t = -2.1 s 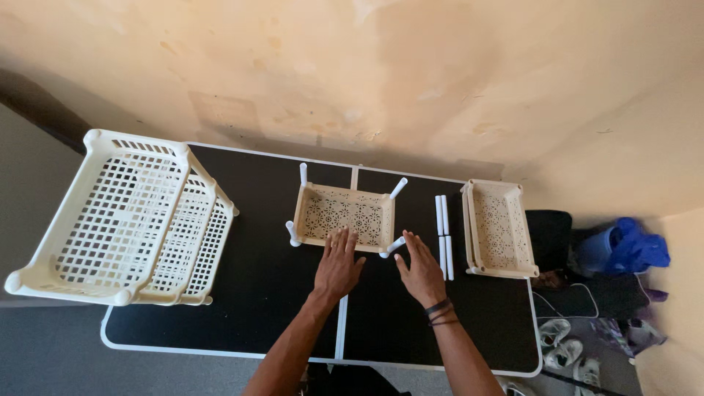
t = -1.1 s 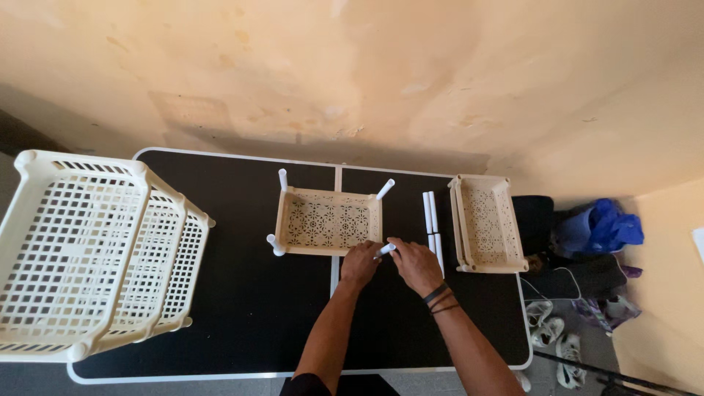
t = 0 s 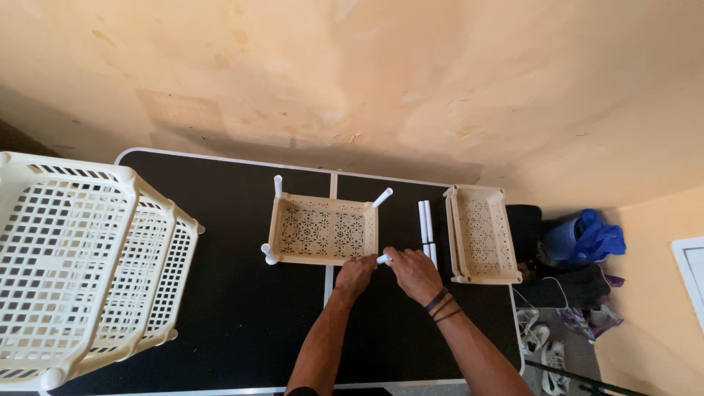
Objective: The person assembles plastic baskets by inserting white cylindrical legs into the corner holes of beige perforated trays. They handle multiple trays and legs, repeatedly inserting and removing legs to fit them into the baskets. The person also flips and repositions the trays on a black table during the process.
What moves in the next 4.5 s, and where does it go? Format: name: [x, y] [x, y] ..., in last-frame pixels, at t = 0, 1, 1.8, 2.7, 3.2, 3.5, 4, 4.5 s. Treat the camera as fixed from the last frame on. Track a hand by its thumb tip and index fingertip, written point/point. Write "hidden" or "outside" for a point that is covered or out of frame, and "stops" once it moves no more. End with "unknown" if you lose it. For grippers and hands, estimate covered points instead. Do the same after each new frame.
white cylindrical plastic leg: [384, 259] [386, 257] [387, 259] [389, 259] [391, 261] [388, 272] [364, 285] [363, 283]
left hand: [374, 266]/[374, 262] [377, 265]/[374, 261] [375, 265]/[374, 264] [383, 272]/[377, 266] [386, 287]/[380, 275] [382, 318]/[381, 309] [360, 315]/[376, 319] [352, 310]/[370, 312]
right hand: [389, 262]/[388, 255] [385, 259]/[395, 255] [395, 262]/[395, 255] [397, 261]/[396, 248] [401, 264]/[399, 245] [397, 258]/[391, 243] [374, 257]/[363, 246] [375, 254]/[363, 241]

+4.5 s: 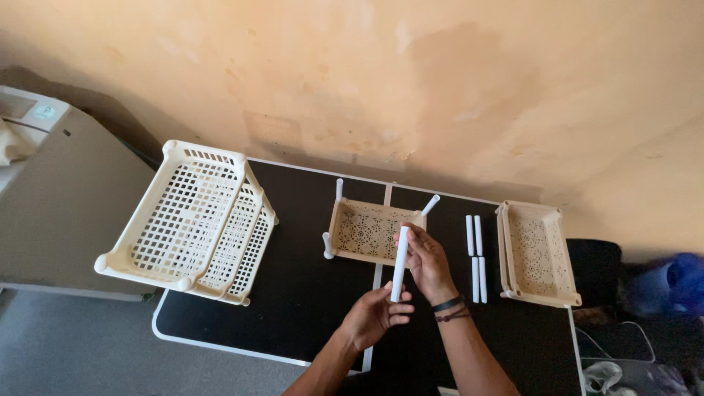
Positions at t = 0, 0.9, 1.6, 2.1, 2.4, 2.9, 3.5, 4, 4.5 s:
white cylindrical plastic leg: [399, 264] [400, 249] [403, 242] [404, 233] [402, 235] [401, 233] [403, 242] [396, 243] [395, 240]
left hand: [387, 279]/[403, 285] [397, 219]/[408, 222] [400, 209]/[413, 208] [374, 236]/[378, 229] [374, 234]/[378, 228] [372, 233]/[376, 227] [396, 270]/[399, 270] [394, 273]/[398, 274] [379, 250]/[388, 248]
right hand: [410, 232]/[401, 223] [408, 273]/[401, 266] [406, 268]/[398, 259] [435, 242]/[431, 232] [433, 244]/[429, 232] [434, 242]/[429, 230] [415, 217]/[403, 209] [403, 217]/[391, 210] [412, 236]/[400, 230]

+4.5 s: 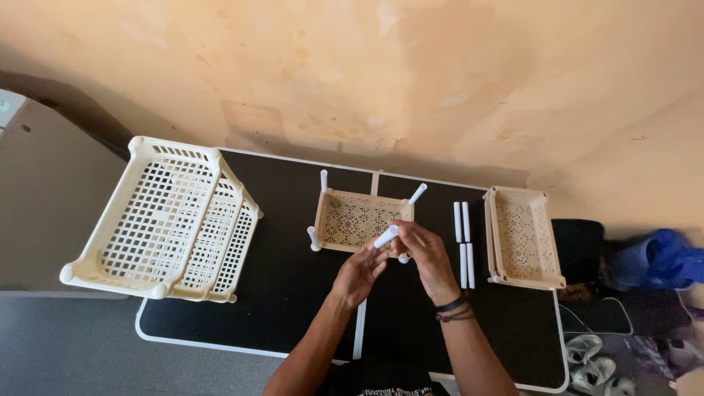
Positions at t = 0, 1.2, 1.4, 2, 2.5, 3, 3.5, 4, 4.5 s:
white cylindrical plastic leg: [385, 236] [386, 249] [386, 250] [392, 241] [388, 251] [388, 246] [382, 248] stops
left hand: [370, 247]/[379, 243] [382, 221]/[389, 214] [380, 224]/[387, 219] [384, 260]/[394, 260] [380, 280]/[388, 277] [357, 259]/[361, 255] [353, 249]/[355, 242] [347, 246]/[350, 237] [358, 250]/[362, 242]
right hand: [402, 233]/[390, 227] [391, 275]/[385, 271] [396, 274]/[391, 262] [396, 236]/[395, 224] [395, 230]/[389, 228] [412, 244]/[407, 235] [412, 253]/[410, 243] [412, 254]/[408, 247] [407, 251]/[400, 244]

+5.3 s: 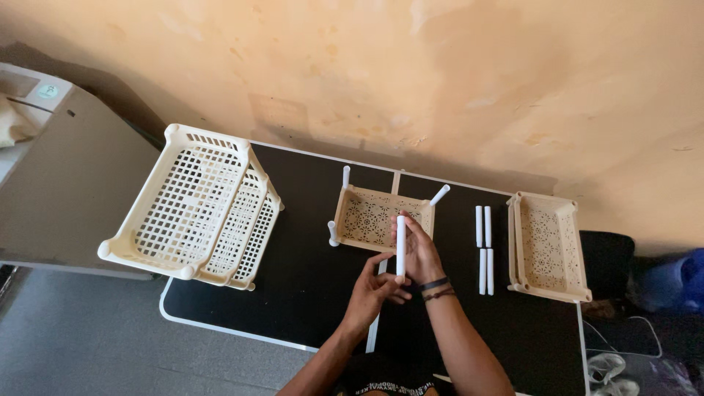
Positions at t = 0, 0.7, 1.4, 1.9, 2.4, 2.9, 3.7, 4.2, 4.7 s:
white cylindrical plastic leg: [400, 246] [413, 253] [413, 251] [400, 249] [405, 264] [410, 266] [396, 250] stops
left hand: [400, 278]/[394, 260] [411, 286]/[412, 279] [388, 250]/[389, 239] [379, 246]/[380, 236] [406, 274]/[412, 261] [411, 306]/[417, 296] [365, 246]/[369, 241] stops
right hand: [410, 221]/[403, 214] [422, 222]/[415, 212] [448, 260]/[441, 248] [427, 260]/[421, 251] [408, 264]/[402, 256] [421, 240]/[416, 231] [432, 252]/[433, 245] [437, 256]/[432, 251] [425, 260]/[424, 252]

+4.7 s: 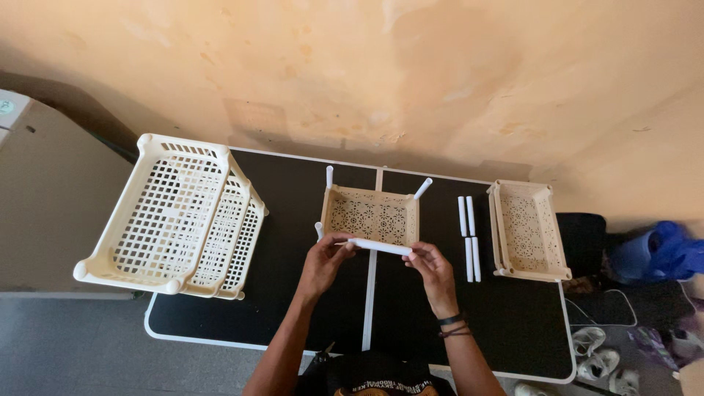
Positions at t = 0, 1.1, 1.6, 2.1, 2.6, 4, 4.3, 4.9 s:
white cylindrical plastic leg: [381, 246] [394, 263] [404, 259] [481, 266] [500, 269] [451, 217] stops
left hand: [350, 247]/[355, 238] [389, 279]/[393, 280] [402, 276]/[406, 278] [492, 289]/[489, 289] [514, 290]/[507, 289] [459, 227]/[451, 225] [461, 226]/[454, 218] [465, 228]/[457, 220]
right hand: [412, 254]/[410, 246] [402, 234]/[399, 229] [414, 231]/[408, 225] [497, 242]/[489, 236] [520, 244]/[510, 240] [455, 202]/[454, 197] [459, 204]/[461, 192] [460, 208]/[461, 197]

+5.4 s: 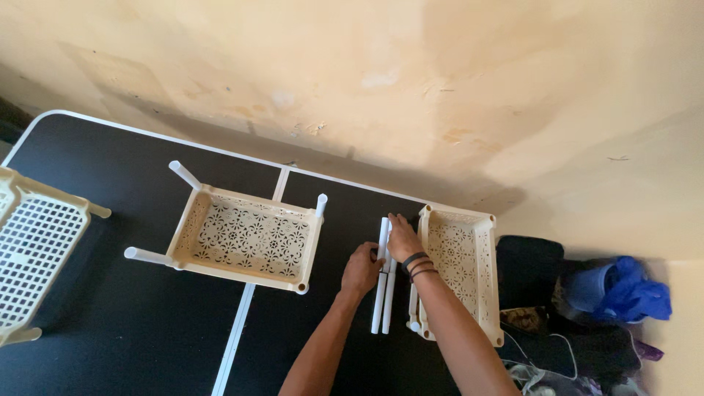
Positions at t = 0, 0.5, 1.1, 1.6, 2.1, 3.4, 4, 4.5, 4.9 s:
white cylindrical plastic leg: [147, 256] [147, 256] [147, 256] [147, 256] hidden [154, 261] [155, 262] [146, 264] [171, 280]
left hand: [383, 261]/[376, 248] [385, 257]/[378, 241] [406, 243]/[409, 210] [325, 260]/[324, 224] [152, 251]/[157, 209] [173, 267]/[177, 255] [169, 271]/[176, 264] [160, 272]/[168, 260] [147, 287]/[151, 268]
right hand: [392, 234]/[392, 214] [386, 232]/[395, 210] [418, 249]/[444, 219] [338, 279]/[363, 240] [164, 273]/[186, 234] [126, 268]/[138, 255] [131, 268]/[135, 259] [114, 271]/[127, 257] [180, 296]/[188, 278]

